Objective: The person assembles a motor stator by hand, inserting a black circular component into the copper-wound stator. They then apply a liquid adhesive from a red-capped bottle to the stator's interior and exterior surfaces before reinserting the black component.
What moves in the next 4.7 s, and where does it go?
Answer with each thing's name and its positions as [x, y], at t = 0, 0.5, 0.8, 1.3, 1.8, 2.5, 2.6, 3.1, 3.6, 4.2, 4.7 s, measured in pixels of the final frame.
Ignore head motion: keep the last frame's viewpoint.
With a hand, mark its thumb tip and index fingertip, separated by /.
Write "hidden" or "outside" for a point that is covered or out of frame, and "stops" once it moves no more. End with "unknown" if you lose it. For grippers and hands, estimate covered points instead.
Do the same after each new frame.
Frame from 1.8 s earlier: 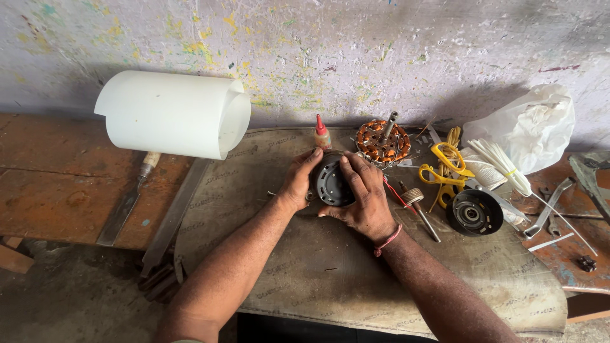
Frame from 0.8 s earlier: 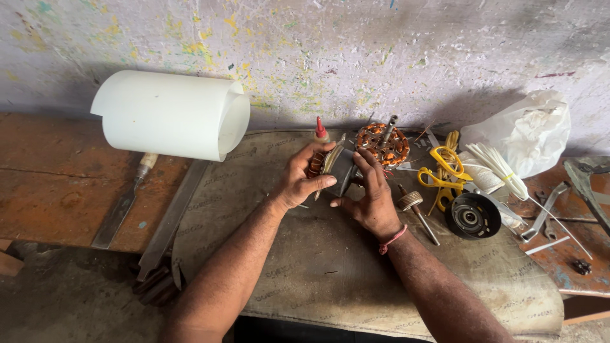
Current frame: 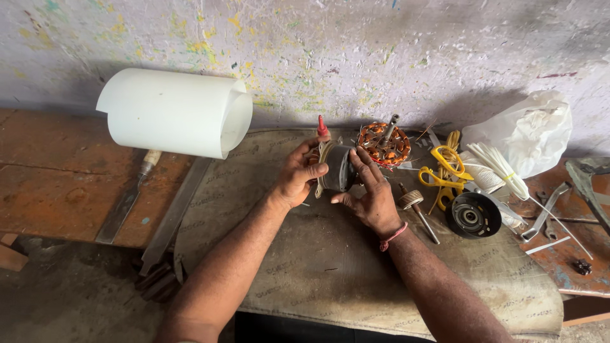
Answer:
copper-wound stator with black end cover: [332, 168] [342, 164] [350, 164] [354, 167] [364, 166] [344, 167] [340, 162] [350, 158] [349, 161] stops
left hand: [325, 168]/[326, 141] [350, 187]/[342, 148] [355, 199]/[358, 161] [355, 194]/[383, 183] [333, 167]/[327, 134] [321, 150]/[335, 152] [319, 149]/[333, 152] [340, 174]/[332, 142] [343, 182]/[333, 141] [345, 181]/[328, 134] [342, 177]/[332, 137]
right hand: [332, 202]/[353, 150] [340, 194]/[362, 154] [361, 178]/[372, 165] [375, 169]/[370, 156] [392, 158]/[372, 153] [372, 174]/[387, 146] [336, 199]/[351, 161] [346, 191]/[352, 164] [346, 191]/[348, 167] [342, 195]/[343, 170] [343, 195]/[346, 176]

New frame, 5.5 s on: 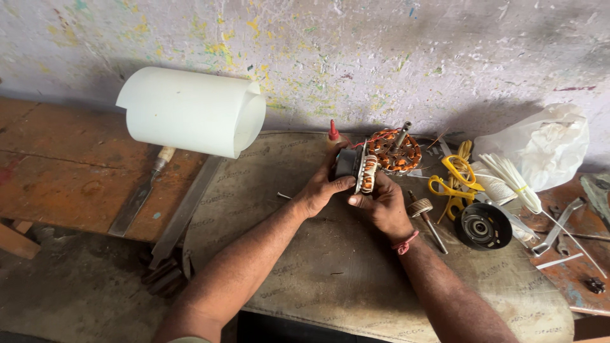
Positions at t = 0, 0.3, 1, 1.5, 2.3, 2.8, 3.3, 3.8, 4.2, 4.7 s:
copper-wound stator with black end cover: [357, 170] [357, 170] [356, 170] [359, 169] [355, 174] [348, 177] [337, 171] [348, 187] [351, 185] [356, 185]
left hand: [355, 181]/[346, 142] [347, 171]/[343, 142] [358, 197]/[346, 141] [347, 177]/[346, 143] [341, 171]/[342, 141] [343, 167]/[342, 157] [320, 151]/[329, 149] [338, 163]/[346, 160] [338, 162]/[346, 164] [339, 160]/[346, 174]
right hand: [350, 201]/[355, 180] [347, 202]/[353, 179] [348, 199]/[352, 179] [352, 200]/[358, 181] [341, 207]/[347, 181] [349, 202]/[338, 184] [346, 206]/[357, 193] [375, 171]/[362, 165] [379, 168]/[364, 168] [386, 165]/[365, 169]

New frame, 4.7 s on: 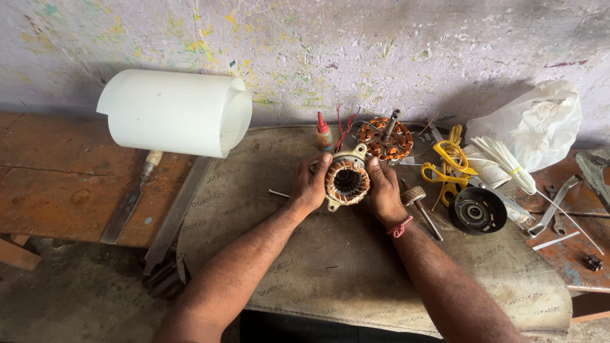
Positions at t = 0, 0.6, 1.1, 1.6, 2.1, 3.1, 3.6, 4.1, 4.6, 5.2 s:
copper-wound stator with black end cover: [346, 180] [342, 175] [345, 172] [349, 178] [348, 179] [347, 179] [346, 179] [342, 167] stops
metal rotor with shaft: [415, 197] [415, 197] [411, 196] [419, 170] [381, 154] hidden hidden [408, 196] stops
small bottle with red nozzle cap: [324, 132] [324, 132] [324, 132] [324, 132] [324, 132] [323, 132] [349, 95] [370, 136] [352, 144] [348, 145]
left hand: [327, 156]/[336, 169] [318, 153]/[329, 161] [325, 149]/[338, 167] [330, 154]/[336, 164] [327, 154]/[333, 161] [323, 156]/[330, 159] [322, 151]/[330, 160] [317, 148]/[323, 152] stops
right hand: [375, 157]/[355, 163] [374, 159]/[372, 152] [421, 219]/[433, 222] [450, 187]/[451, 192] [416, 133]/[418, 136] [322, 144]/[325, 121] [338, 106]/[344, 94] [372, 150]/[369, 126] [349, 157]/[347, 133] [349, 160]/[341, 135]

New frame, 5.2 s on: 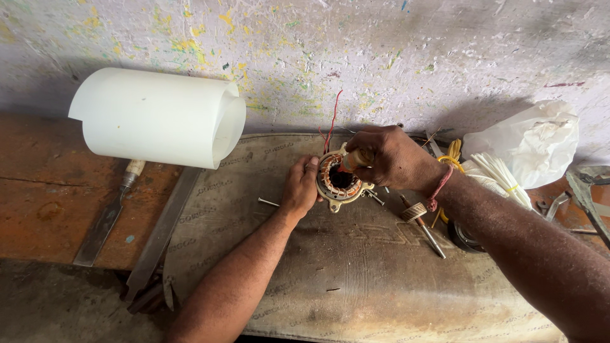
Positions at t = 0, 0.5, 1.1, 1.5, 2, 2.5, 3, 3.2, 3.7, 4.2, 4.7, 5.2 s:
copper-wound stator with black end cover: [341, 178] [341, 179] [342, 179] [342, 179] [342, 180] [342, 177] [337, 187] [328, 190] [341, 182] [341, 179] [342, 179] [341, 185]
metal rotor with shaft: [415, 213] [415, 213] [415, 213] [415, 213] [415, 213] [415, 213] [415, 213] [415, 213] [415, 213] [412, 213] [399, 178] [353, 173]
small bottle with red nozzle cap: [356, 160] [353, 160] [356, 159] [356, 162] [357, 162] [343, 108] [274, 133] [270, 152] [273, 159] stops
right hand: [356, 175]/[349, 149] [355, 175]/[348, 148] [357, 175]/[350, 149] [357, 175]/[353, 152] [358, 176]/[353, 152] [353, 121]/[361, 101] [274, 152]/[272, 137] [274, 167]/[268, 149] [378, 171]/[370, 163] [444, 248]/[437, 245] [422, 181]/[418, 179] [365, 153]/[369, 155]

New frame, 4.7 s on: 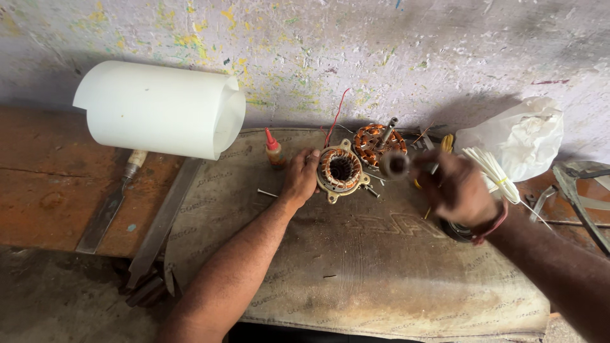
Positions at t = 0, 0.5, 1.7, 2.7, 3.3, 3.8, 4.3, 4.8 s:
metal rotor with shaft: [396, 165] [351, 161] [340, 168] stops
left hand: [316, 151]/[321, 153] [319, 153]/[313, 159] [317, 152]/[314, 160] [317, 152]/[313, 158] [316, 153]/[312, 155] [316, 153]/[312, 157] stops
right hand: [417, 169]/[413, 166] [363, 142]/[367, 144] [340, 155]/[352, 155] [342, 157]/[340, 154] [338, 164]/[341, 161] [343, 160]/[345, 158] [341, 162]/[344, 156] [341, 167]/[341, 161]

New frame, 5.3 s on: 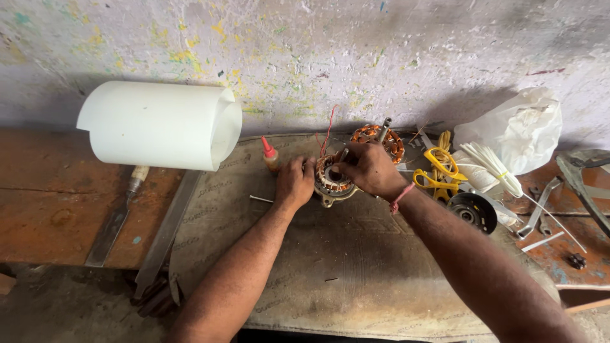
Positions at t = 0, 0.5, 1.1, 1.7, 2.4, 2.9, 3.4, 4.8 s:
copper-wound stator with black end cover: [335, 178] [335, 177] [334, 179] [334, 180] [331, 185] [342, 192] stops
metal rotor with shaft: [335, 173] [336, 174] [333, 176] [334, 177] [332, 183] [344, 197] [344, 195] [341, 191]
left hand: [313, 159]/[308, 162] [312, 159]/[308, 162] [311, 161]/[307, 165] [312, 161]/[307, 164] [314, 162]/[315, 163] [331, 174]/[328, 174] [330, 175]/[329, 175] [326, 168]/[327, 175]
right hand: [338, 169]/[341, 161] [340, 166]/[349, 167] [339, 160]/[338, 154] [339, 163]/[337, 156] [337, 182]/[337, 174] [355, 208]/[360, 207] [356, 210]/[364, 210] [343, 195]/[363, 206]

